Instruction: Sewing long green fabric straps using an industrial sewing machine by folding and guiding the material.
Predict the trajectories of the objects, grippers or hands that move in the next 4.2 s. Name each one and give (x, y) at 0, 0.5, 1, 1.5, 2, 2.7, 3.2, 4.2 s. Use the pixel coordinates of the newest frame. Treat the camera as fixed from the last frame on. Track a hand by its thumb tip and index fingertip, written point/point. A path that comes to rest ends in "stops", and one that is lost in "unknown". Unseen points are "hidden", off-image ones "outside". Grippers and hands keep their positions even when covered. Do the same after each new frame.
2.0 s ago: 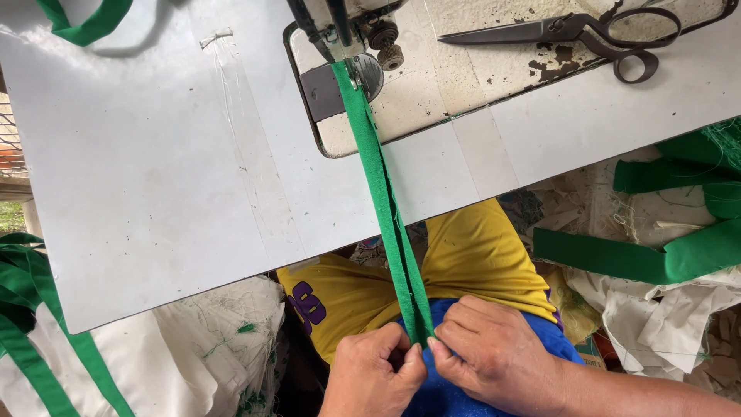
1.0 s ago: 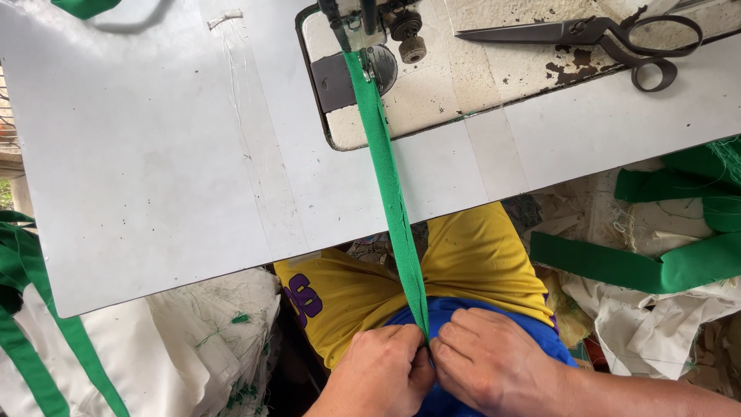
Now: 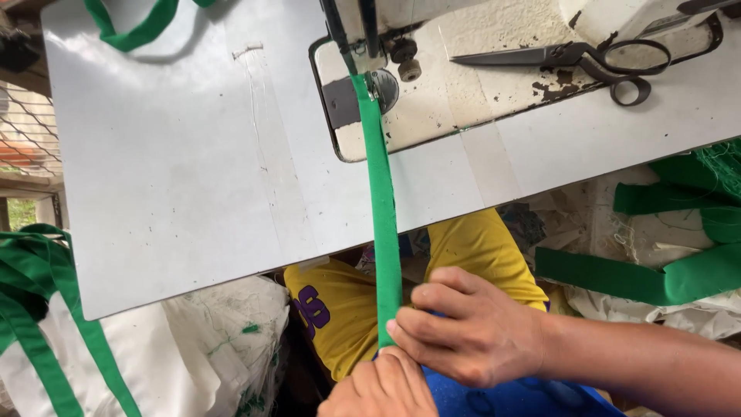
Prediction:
long green fabric strap: (384, 218) (412, 210) (409, 192) (406, 174) (400, 170) (403, 185) (404, 200) (399, 208)
left hand: (391, 338)/(395, 374) (392, 242)/(405, 234) (409, 207)/(395, 228) (417, 210)/(407, 222) (414, 211)/(398, 229) (415, 249)/(405, 263) (425, 271)/(416, 279) (419, 276)/(426, 286)
right hand: (402, 341)/(394, 327) (447, 326)/(439, 324) (452, 322)/(445, 321) (456, 317)/(453, 318) (454, 324)/(450, 323) (464, 320)/(461, 327) (456, 322)/(455, 324) (452, 333)/(440, 322)

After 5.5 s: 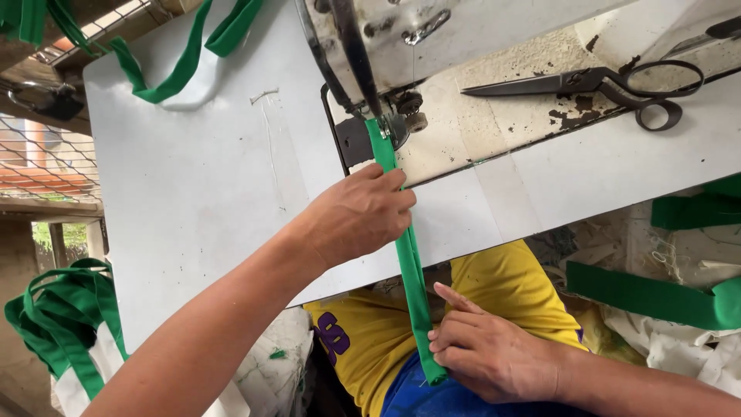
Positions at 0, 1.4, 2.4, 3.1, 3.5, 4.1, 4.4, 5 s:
long green fabric strap: (406, 249) (415, 250) (421, 254) (421, 259) (417, 254) (412, 251) (415, 250) (406, 258)
left hand: (395, 207)/(374, 228) (403, 211)/(404, 202) (374, 149)/(383, 174) (395, 161)/(390, 187) (398, 163)/(396, 181) (401, 186)/(390, 161) (411, 209)/(395, 176) (376, 159)/(379, 159)
right hand: (445, 360)/(447, 364) (449, 359)/(465, 362) (448, 365)/(477, 366) (443, 373)/(466, 367) (441, 376)/(471, 370) (436, 378)/(465, 368) (445, 374)/(470, 363) (448, 384)/(437, 376)

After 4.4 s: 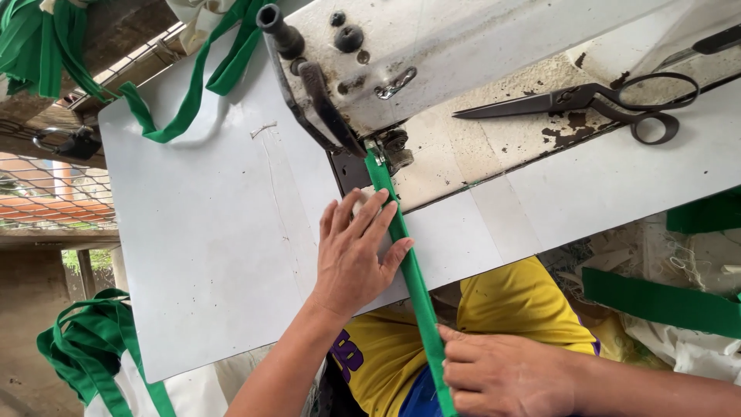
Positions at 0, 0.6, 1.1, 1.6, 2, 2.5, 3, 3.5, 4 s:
left hand: (410, 239)/(393, 206) (371, 193)/(375, 193) (384, 197)/(389, 190) (380, 211)/(393, 202) (393, 197)/(389, 207) (382, 201)/(384, 223) (380, 210)/(380, 231) (379, 208)/(384, 232) (394, 213)/(395, 215)
right hand: (448, 410)/(475, 396) outside/(441, 411) outside/(470, 411) (445, 414)/(475, 403) (446, 413)/(474, 403) (443, 406)/(453, 399) (445, 412)/(453, 405) (436, 416)/(444, 413) (432, 409)/(447, 413)

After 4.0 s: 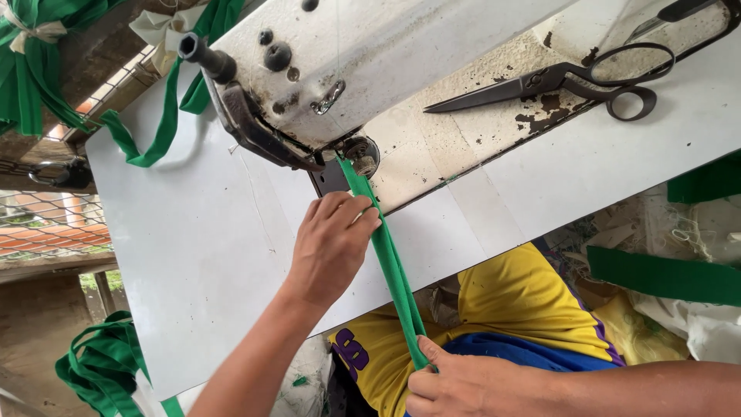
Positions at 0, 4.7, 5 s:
long green fabric strap: (396, 278) (391, 262) (392, 269)
left hand: (370, 216)/(370, 219) (394, 271)/(374, 237) (390, 270)/(375, 240)
right hand: (423, 409)/(439, 413) (429, 369)/(440, 360) (433, 372)/(440, 367)

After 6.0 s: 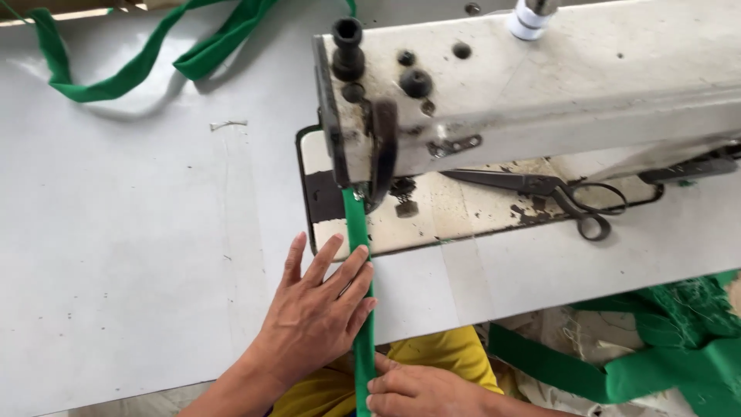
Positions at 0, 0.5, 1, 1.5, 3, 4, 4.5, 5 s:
long green fabric strap: (365, 307) (357, 303) (374, 289) (366, 290) (357, 227) (346, 199) (344, 181) (343, 181)
left hand: (373, 294)/(367, 270) (360, 268)/(356, 238) (368, 289)/(362, 251) (364, 270)/(370, 261) (366, 297)/(370, 271) (361, 275)/(363, 269) stops
right hand: outside/(364, 408) (362, 394)/(371, 384) (393, 383)/(394, 371) (380, 389)/(382, 378) (381, 316)/(373, 305) (367, 279)/(367, 270) (375, 270)/(376, 268) (383, 266)/(377, 259)

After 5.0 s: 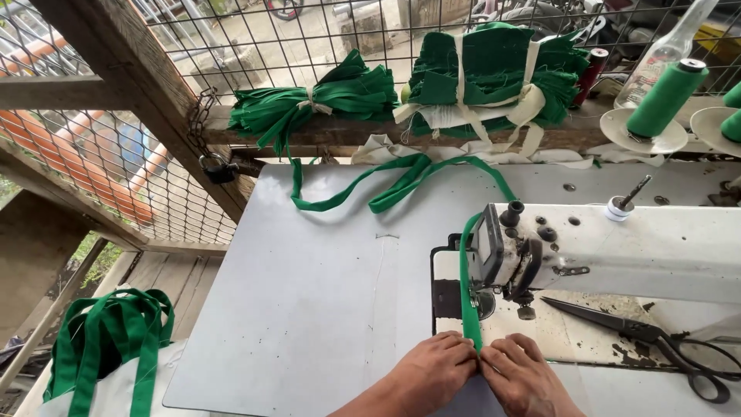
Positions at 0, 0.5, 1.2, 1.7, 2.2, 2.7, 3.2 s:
long green fabric strap: (465, 290) (465, 283) (459, 274) (465, 262) (462, 247) (455, 231) (449, 227)
left hand: (473, 366)/(476, 365) (481, 381)/(473, 371) (462, 381)/(464, 367) (467, 366)/(471, 350) (473, 333)/(471, 322) (465, 310)/(469, 300) (460, 306)/(462, 303)
right hand: (489, 366)/(483, 360) (484, 387)/(482, 362) (482, 400)/(481, 364) (467, 391)/(480, 349) (470, 367)/(477, 322) (689, 369)/(727, 340) (692, 363)/(719, 353)

